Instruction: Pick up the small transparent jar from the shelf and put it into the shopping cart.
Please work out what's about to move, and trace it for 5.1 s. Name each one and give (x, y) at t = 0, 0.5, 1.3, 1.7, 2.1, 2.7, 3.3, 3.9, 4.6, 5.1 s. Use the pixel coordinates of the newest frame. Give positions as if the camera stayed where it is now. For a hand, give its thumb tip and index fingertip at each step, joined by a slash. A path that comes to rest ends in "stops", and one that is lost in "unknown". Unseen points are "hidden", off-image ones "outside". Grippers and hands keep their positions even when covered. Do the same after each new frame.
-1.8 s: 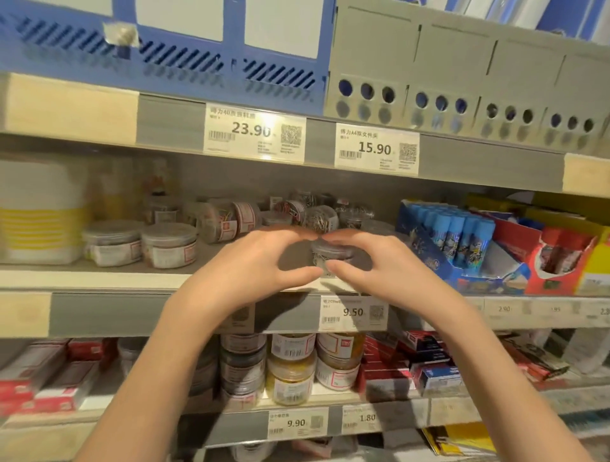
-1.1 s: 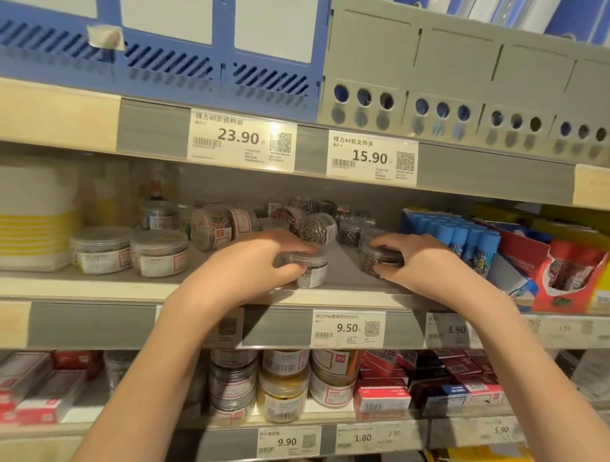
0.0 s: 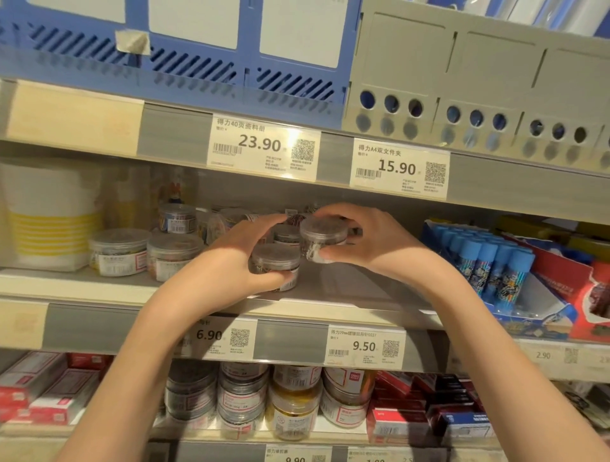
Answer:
small clear jar of paper clips: (323, 238) (288, 237) (282, 240) (281, 239) (280, 240) (280, 240) (280, 240) (279, 239) (279, 239) (287, 236)
small clear jar of silver paper clips: hidden hidden (333, 238) (331, 249) (325, 260) (325, 270) stops
small clear jar of silver paper clips: hidden hidden (393, 265) (393, 265) (393, 260) (394, 252) (368, 269) (366, 230) (334, 243) (329, 242)
left hand: (297, 273)/(297, 209) (291, 265)/(292, 198) (293, 253)/(282, 214) (293, 253)/(283, 214) (292, 253)/(281, 212) (291, 254)/(280, 213) (293, 255)/(280, 214) (292, 255)/(280, 214) (294, 258)/(282, 217) (309, 266)/(295, 207)
right hand: (315, 254)/(307, 220) (280, 243)/(277, 212) (328, 250)/(323, 216) (329, 259)/(318, 220) (326, 285)/(309, 239) (375, 262)/(368, 229) (366, 272)/(353, 245) (354, 246)/(339, 208) (317, 272)/(301, 239) (316, 280)/(293, 234)

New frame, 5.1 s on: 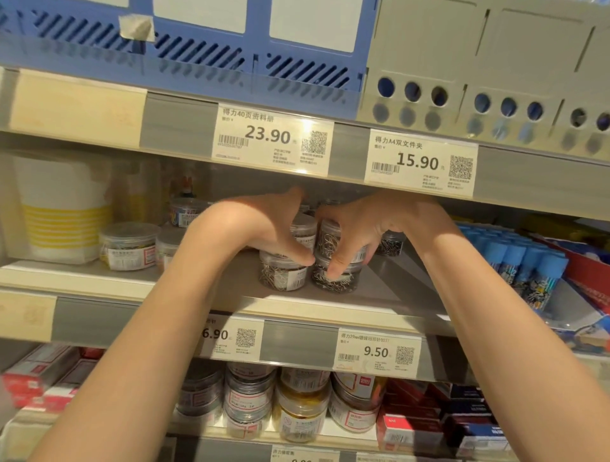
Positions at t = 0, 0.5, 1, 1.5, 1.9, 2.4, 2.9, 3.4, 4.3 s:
small clear jar of paper clips: (284, 271) (281, 272) (305, 263) hidden hidden hidden hidden hidden hidden
small clear jar of paper clips: (296, 234) (298, 237) (306, 242) (317, 263) (471, 444) outside outside outside outside
small clear jar of silver paper clips: (335, 274) (339, 276) (343, 274) (365, 273) (521, 443) outside outside outside outside
small clear jar of silver paper clips: (340, 241) (342, 242) (357, 261) (389, 284) outside outside outside outside outside
left hand: (319, 266)/(306, 204) (303, 284)/(295, 227) (315, 279)/(313, 226) (320, 291)/(347, 220) (467, 429)/(515, 363) outside outside outside outside
right hand: (326, 280)/(303, 231) (325, 282)/(306, 235) (334, 286)/(344, 245) (359, 288)/(382, 242) (496, 448)/(552, 409) outside outside outside outside

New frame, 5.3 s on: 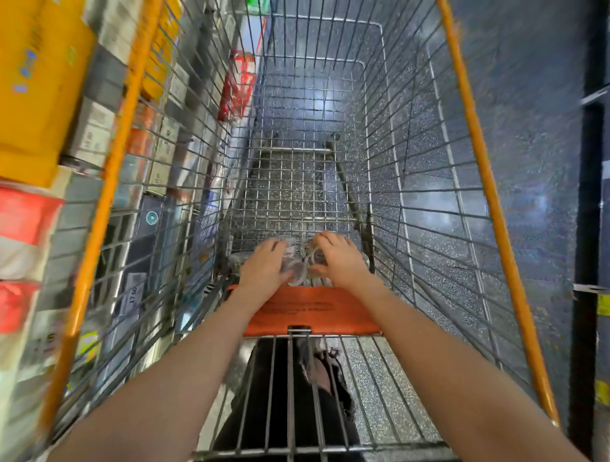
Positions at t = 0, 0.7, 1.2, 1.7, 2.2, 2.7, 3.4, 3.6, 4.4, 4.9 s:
small clear jar of paper clips: (292, 268) (295, 282) (295, 282) hidden hidden hidden hidden hidden hidden hidden
left hand: (296, 269)/(288, 237) (296, 218)/(302, 155) (272, 264)/(255, 140) unknown
right hand: (310, 268)/(312, 236) (313, 220)/(322, 173) (288, 282)/(274, 166) unknown

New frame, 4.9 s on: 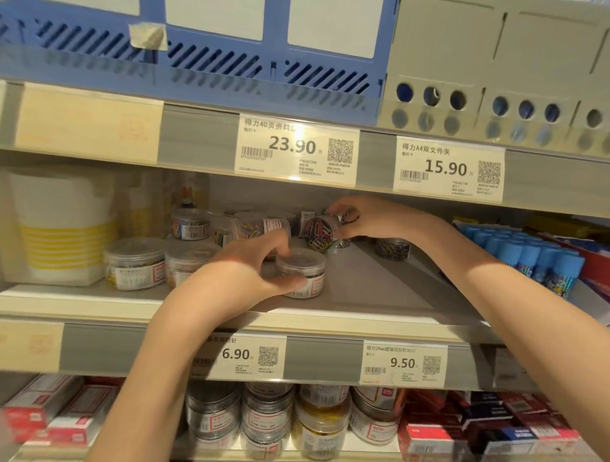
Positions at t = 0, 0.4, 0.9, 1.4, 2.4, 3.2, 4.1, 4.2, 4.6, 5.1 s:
small clear jar with red-white label: (301, 272) (299, 273) (294, 273) (297, 280) (298, 285) stops
small clear jar of colored paper clips: (322, 231) (320, 233) (318, 235) (296, 240) (298, 245) stops
small clear jar of silver paper clips: hidden hidden hidden hidden (339, 215) (342, 214) (344, 275) stops
left hand: (309, 278)/(292, 264) (304, 272)/(312, 239) (301, 271)/(303, 229) (304, 276)/(297, 198) (305, 272)/(306, 226) stops
right hand: (332, 235)/(324, 210) (329, 236)/(324, 217) (330, 249)/(316, 222) (318, 250)/(296, 222) (340, 231)/(336, 204) (333, 218)/(339, 199) (340, 286)/(331, 244) (346, 287)/(332, 246) (340, 242)/(336, 220) (361, 254)/(340, 232)

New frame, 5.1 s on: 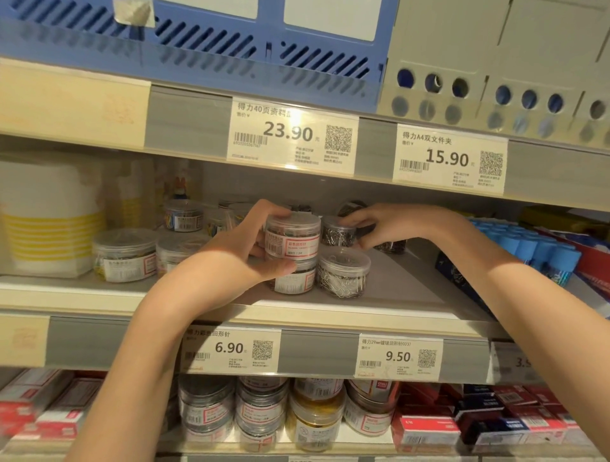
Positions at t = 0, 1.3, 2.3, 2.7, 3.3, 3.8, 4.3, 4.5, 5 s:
small clear jar with red-white label: (294, 278) (293, 278) (291, 275) (290, 276) (305, 270) (511, 317) outside hidden hidden
small clear jar of colored paper clips: (293, 238) (293, 238) (300, 238) (299, 240) (299, 238) (472, 287) outside outside outside
small clear jar of silver paper clips: (343, 271) (343, 271) (344, 278) (344, 279) (341, 266) (562, 347) outside outside outside
small clear jar of silver paper clips: (338, 233) (377, 231) (343, 243) (342, 243) (360, 254) outside hidden hidden outside
left hand: (301, 262)/(299, 216) (298, 264)/(298, 216) (315, 281)/(315, 224) (310, 283)/(314, 223) (323, 269)/(309, 207) (515, 343)/(507, 243) outside outside outside
right hand: (357, 247)/(336, 224) (375, 252)/(353, 206) (329, 287)/(301, 238) (327, 285)/(311, 242) (334, 274)/(353, 228) (543, 370)/(608, 310) outside outside outside

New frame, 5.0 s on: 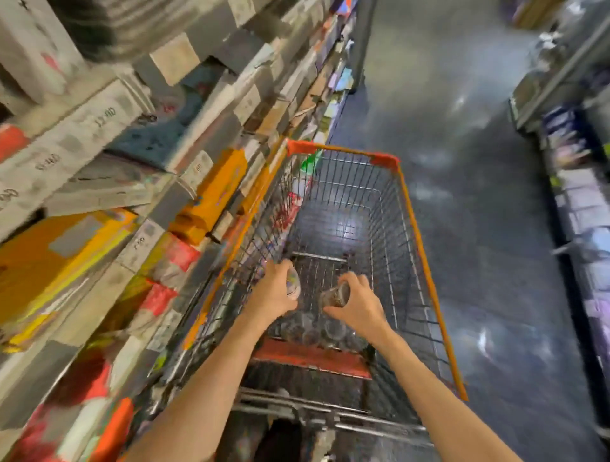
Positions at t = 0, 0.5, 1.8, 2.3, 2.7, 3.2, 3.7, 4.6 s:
small clear jar of colored paper clips: (292, 283) (285, 312) (292, 322) (283, 325) (283, 325) (283, 325) hidden hidden
small clear jar of silver paper clips: (329, 299) (323, 319) (314, 317) (319, 321) (319, 321) (319, 321) hidden hidden
small clear jar of silver paper clips: (341, 294) (329, 313) hidden hidden hidden hidden hidden hidden
left hand: (295, 299)/(291, 270) (297, 318)/(286, 304) (300, 318)/(293, 295) (312, 293)/(306, 260) (294, 278)/(287, 238) (181, 354)/(131, 281) unknown
right hand: (323, 305)/(338, 280) (314, 323)/(326, 306) (312, 308)/(320, 291) (320, 283)/(330, 262) (308, 273)/(310, 238) (183, 376)/(162, 292) unknown

